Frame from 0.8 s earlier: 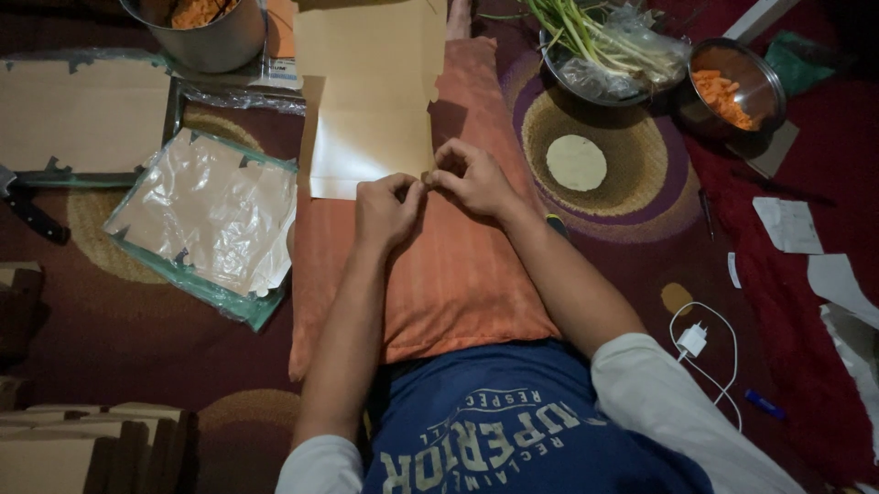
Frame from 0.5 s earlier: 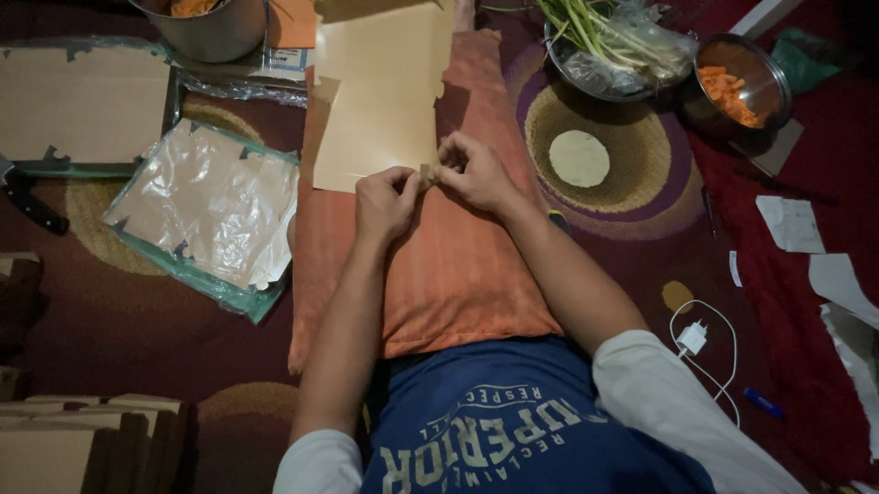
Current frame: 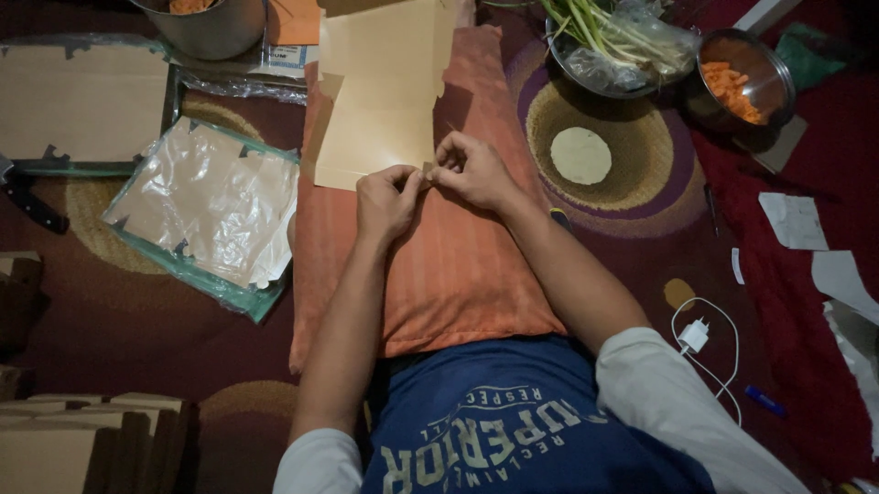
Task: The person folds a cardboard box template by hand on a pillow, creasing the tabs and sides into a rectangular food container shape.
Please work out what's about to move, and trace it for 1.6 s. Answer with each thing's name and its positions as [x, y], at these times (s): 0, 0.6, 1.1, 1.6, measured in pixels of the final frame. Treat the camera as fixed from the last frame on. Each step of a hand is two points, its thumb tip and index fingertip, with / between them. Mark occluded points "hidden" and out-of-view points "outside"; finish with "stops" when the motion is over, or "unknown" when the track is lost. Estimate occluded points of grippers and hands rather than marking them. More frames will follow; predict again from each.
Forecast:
left hand: [419, 172]/[424, 176] [421, 176]/[426, 178] [429, 191]/[431, 183] [430, 187]/[426, 177]

